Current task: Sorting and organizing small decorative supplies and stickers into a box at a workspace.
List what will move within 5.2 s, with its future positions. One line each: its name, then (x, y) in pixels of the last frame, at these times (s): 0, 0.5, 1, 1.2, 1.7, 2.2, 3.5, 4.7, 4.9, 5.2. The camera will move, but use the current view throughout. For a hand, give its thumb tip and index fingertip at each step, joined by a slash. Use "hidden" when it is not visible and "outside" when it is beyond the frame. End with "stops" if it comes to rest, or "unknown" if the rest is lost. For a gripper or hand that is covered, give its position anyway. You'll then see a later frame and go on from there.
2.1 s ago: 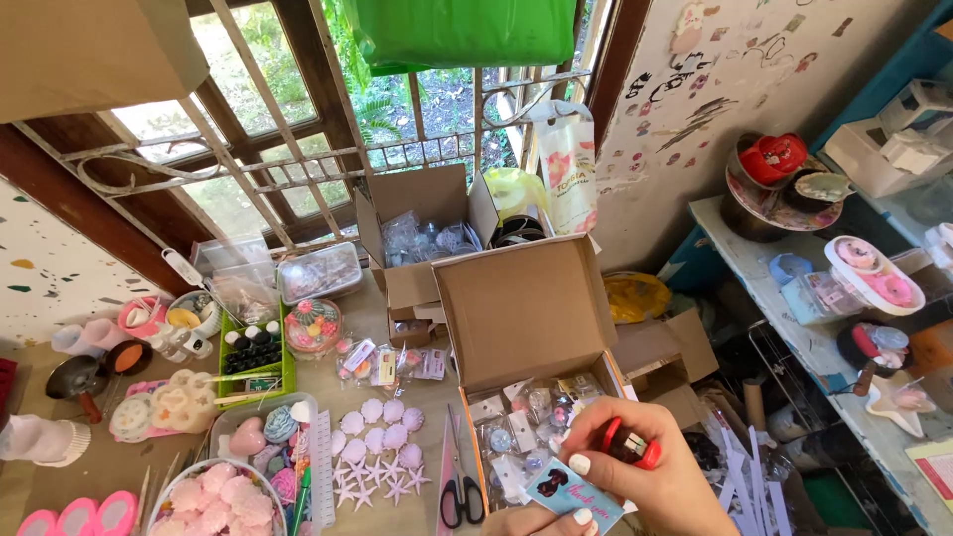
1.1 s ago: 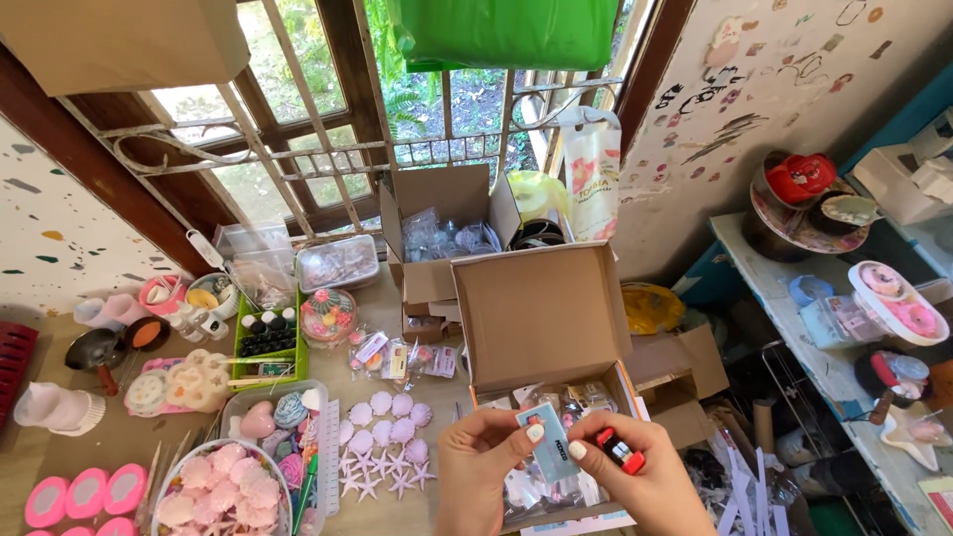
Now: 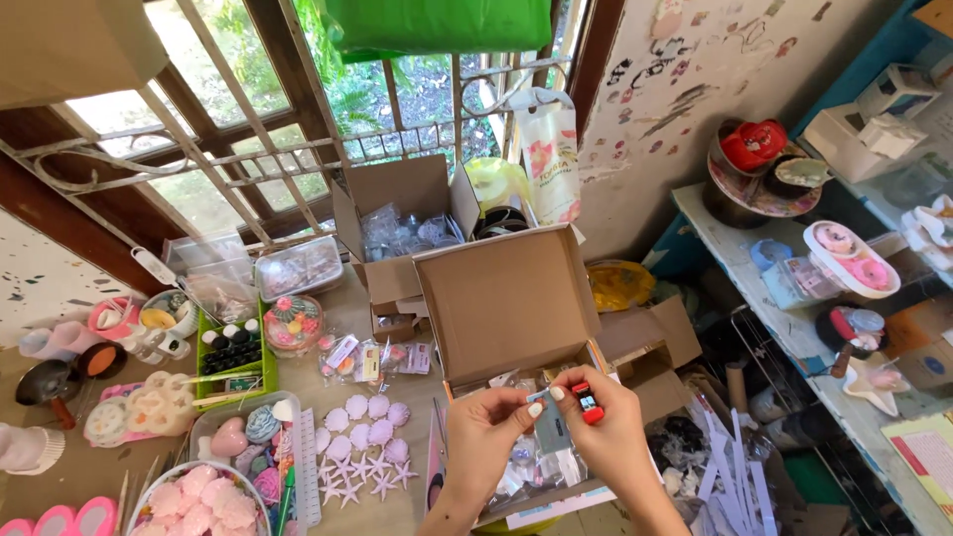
small red stapler: (587, 402) (604, 409) (625, 437) (627, 426) (620, 393) (588, 407) (590, 413) (568, 436) (552, 436) (546, 437)
light blue header card: (549, 421) (567, 397) (590, 421) (589, 414) (583, 402) (554, 428) (548, 404) (534, 415) stops
clear bag with round blue ornament: hidden hidden hidden hidden (533, 412) (523, 406) (501, 407) (489, 400) (499, 404) (496, 405)
left hand: (537, 408)/(535, 403) (519, 383)/(522, 386) (488, 452)/(479, 418) (494, 438)/(492, 425) (529, 418)/(537, 409) (532, 429)/(536, 380) (525, 436)/(503, 391) (514, 439)/(518, 437) (517, 447)/(522, 441) (513, 451)/(517, 446)
right hand: (553, 390)/(559, 389) (574, 403)/(579, 407) (598, 427)/(597, 428) (598, 418)/(597, 420) (591, 402)/(590, 402) (561, 424)/(560, 421) (553, 408)/(555, 407) (562, 446)/(551, 412) (550, 445)/(538, 419) (544, 444)/(535, 425)

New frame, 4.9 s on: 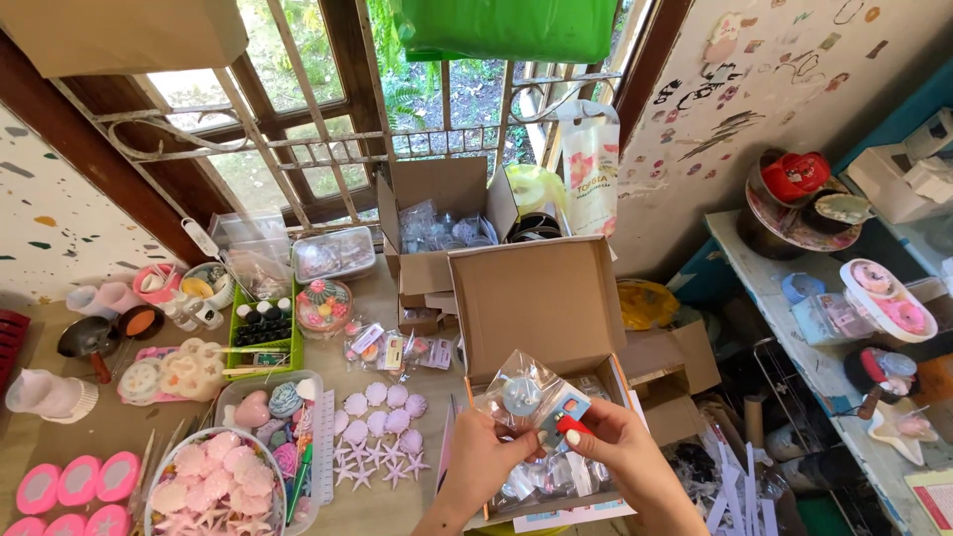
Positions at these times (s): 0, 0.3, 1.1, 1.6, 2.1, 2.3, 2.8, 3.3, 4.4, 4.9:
small red stapler: (570, 429) (564, 430) (566, 428) (605, 429) (607, 379) (595, 376) (600, 390) hidden hidden hidden
light blue header card: (561, 412) (559, 412) (537, 403) (536, 411) (540, 395) (530, 392) (473, 360) (377, 327) stops
clear bag with round blue ornament: (521, 392) (518, 392) (498, 386) (504, 395) (530, 427) (521, 423) (460, 387) (381, 346) stops
left hand: (536, 435)/(541, 430) (532, 438)/(536, 434) (523, 432)/(524, 430) (510, 429)/(508, 425) (464, 403)/(498, 412) (459, 396)/(506, 396) (447, 397)/(448, 392) (392, 357)/(376, 342) (491, 427)/(492, 411) (511, 445)/(515, 440)
right hand: (568, 437)/(557, 411) (562, 436)/(553, 417) (560, 434)/(556, 403) (570, 414)/(565, 394) (564, 383)/(565, 388) (552, 382)/(553, 387) (578, 388)/(574, 384) (590, 454)/(595, 451) (620, 445)/(618, 432) (597, 437)/(613, 432)

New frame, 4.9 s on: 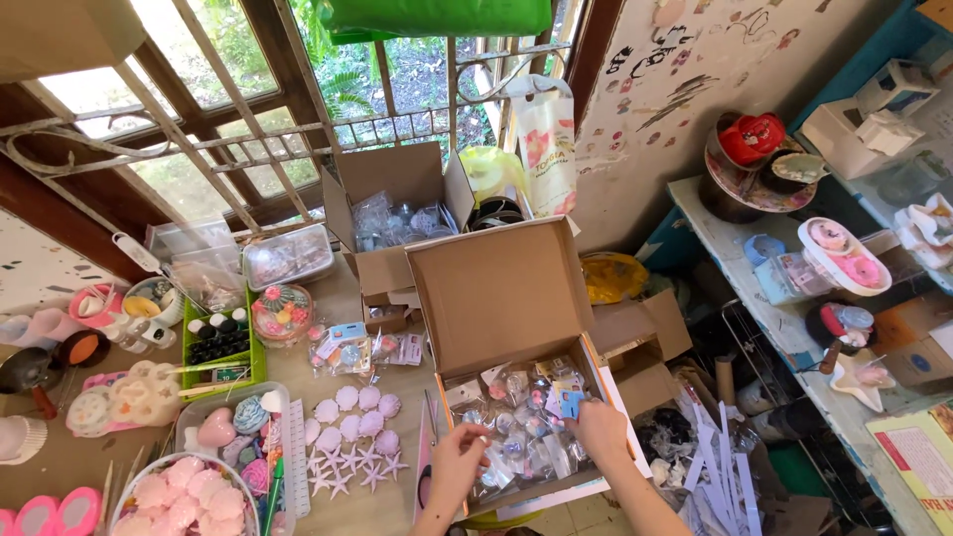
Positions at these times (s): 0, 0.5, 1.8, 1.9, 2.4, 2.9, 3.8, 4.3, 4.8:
small red stapler: hidden hidden hidden hidden hidden (552, 457) (584, 466) (584, 471) (592, 470)
light blue header card: (572, 405) (574, 403) (572, 400) (572, 401) (515, 413) (503, 426) (511, 443) (510, 446) (521, 456)
left hand: (482, 440)/(487, 434) (454, 447)/(460, 439) (439, 444)/(444, 436) (441, 444)/(446, 437) (476, 432)/(493, 437) (497, 436)/(503, 418) (503, 455)/(500, 429) (505, 457)/(501, 436) (494, 449)/(502, 438)
right hand: (568, 420)/(584, 414) (572, 422)/(586, 416) (577, 405)/(583, 404) (583, 414)/(585, 415) (542, 438)/(545, 436) (512, 462)/(515, 407) (532, 463)/(533, 434) (532, 459)/(536, 438) (542, 459)/(544, 453)

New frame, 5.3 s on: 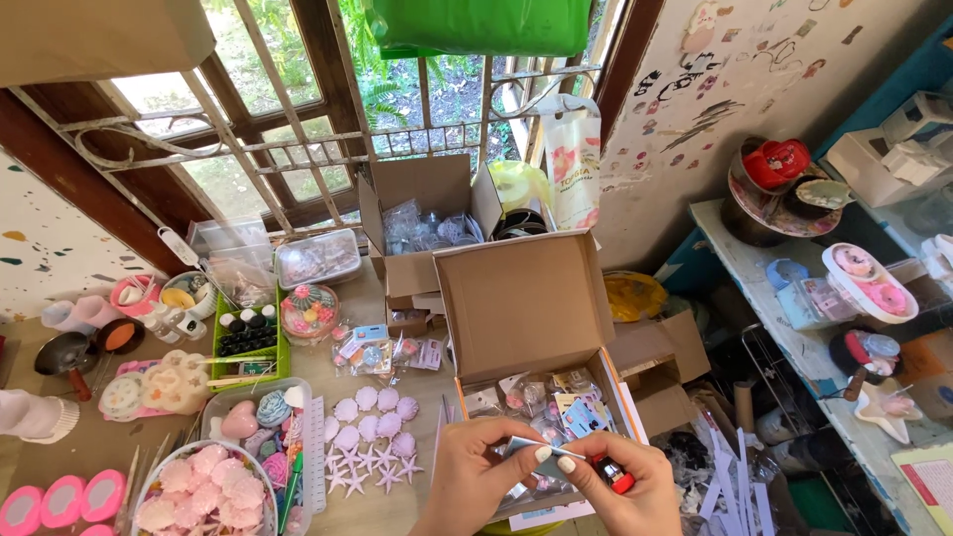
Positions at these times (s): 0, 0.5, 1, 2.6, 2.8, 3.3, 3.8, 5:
small red stapler: (614, 475) (615, 468) (605, 458) (628, 497) (621, 469) (622, 455) (627, 444) (615, 444)
light blue header card: (545, 456) (549, 454) (544, 446) (583, 471) (578, 442) (583, 407) (576, 411) (564, 415)
clear bag with round blue ornament: hidden hidden hidden (488, 410) (490, 401) (533, 412) (529, 416) (519, 412)
left hand: (542, 451)/(542, 444) (530, 431)/(530, 438) (551, 436)/(551, 431) (504, 421)/(483, 399) (502, 404)/(483, 385) (518, 393)/(509, 351) (515, 397)/(506, 357) (483, 388)/(512, 379)
right hand: (566, 462)/(568, 458) (567, 456)/(569, 454) (562, 448)/(569, 446) (588, 479)/(594, 477) (589, 457)/(590, 457) (600, 412)/(591, 416) (595, 417)/(586, 418) (576, 429)/(577, 431)

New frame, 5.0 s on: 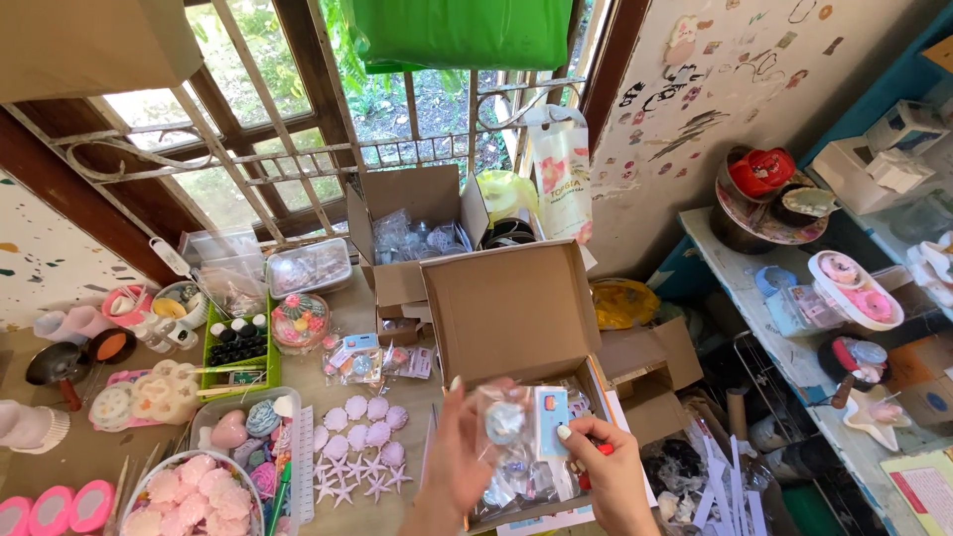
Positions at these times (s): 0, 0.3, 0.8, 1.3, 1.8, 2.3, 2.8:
small red stapler: (600, 451) (599, 452) (592, 464) (577, 461) (559, 446) stops
light blue header card: (551, 421) (550, 421) (556, 419) (531, 420) (530, 428) (543, 433) (546, 434)
clear bag with round blue ornament: (505, 418) (504, 417) (500, 407) (476, 406) (480, 408) (497, 415) (502, 419)
left hand: (469, 395)/(498, 385) (534, 457)/(528, 417) (517, 460)/(523, 419) (509, 442)/(507, 422) (510, 449)/(505, 421) (516, 458)/(510, 427) (519, 461)/(515, 430)
right hand: (562, 436)/(563, 437) (561, 435)/(561, 438) (565, 434)/(564, 435) (568, 448)/(563, 430) (558, 459)/(549, 425) (547, 454)/(538, 440) (541, 453)/(533, 440)

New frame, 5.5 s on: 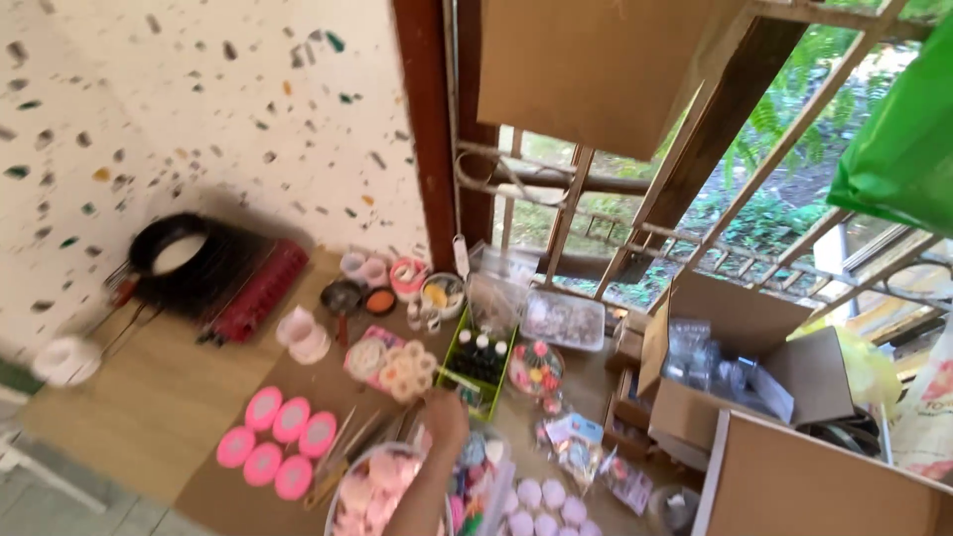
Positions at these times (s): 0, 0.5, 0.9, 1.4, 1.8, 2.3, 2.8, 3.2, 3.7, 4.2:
small red stapler: hidden hidden hidden (657, 533) outside (648, 523) (643, 511) (628, 498) (626, 498) (645, 493)
small green staple box: (466, 395) (516, 424) (558, 449) (778, 485) (750, 431) (727, 413) (698, 411) (687, 412) (673, 412) (664, 407)
left hand: (462, 399)/(453, 398) (466, 412)/(459, 403) (526, 444)/(524, 419) (600, 523)/(608, 484) (600, 499)/(622, 462) (593, 497)/(616, 454) (595, 497)/(612, 452) (602, 490)/(611, 447) (606, 488)/(607, 444) (600, 484)/(603, 436)

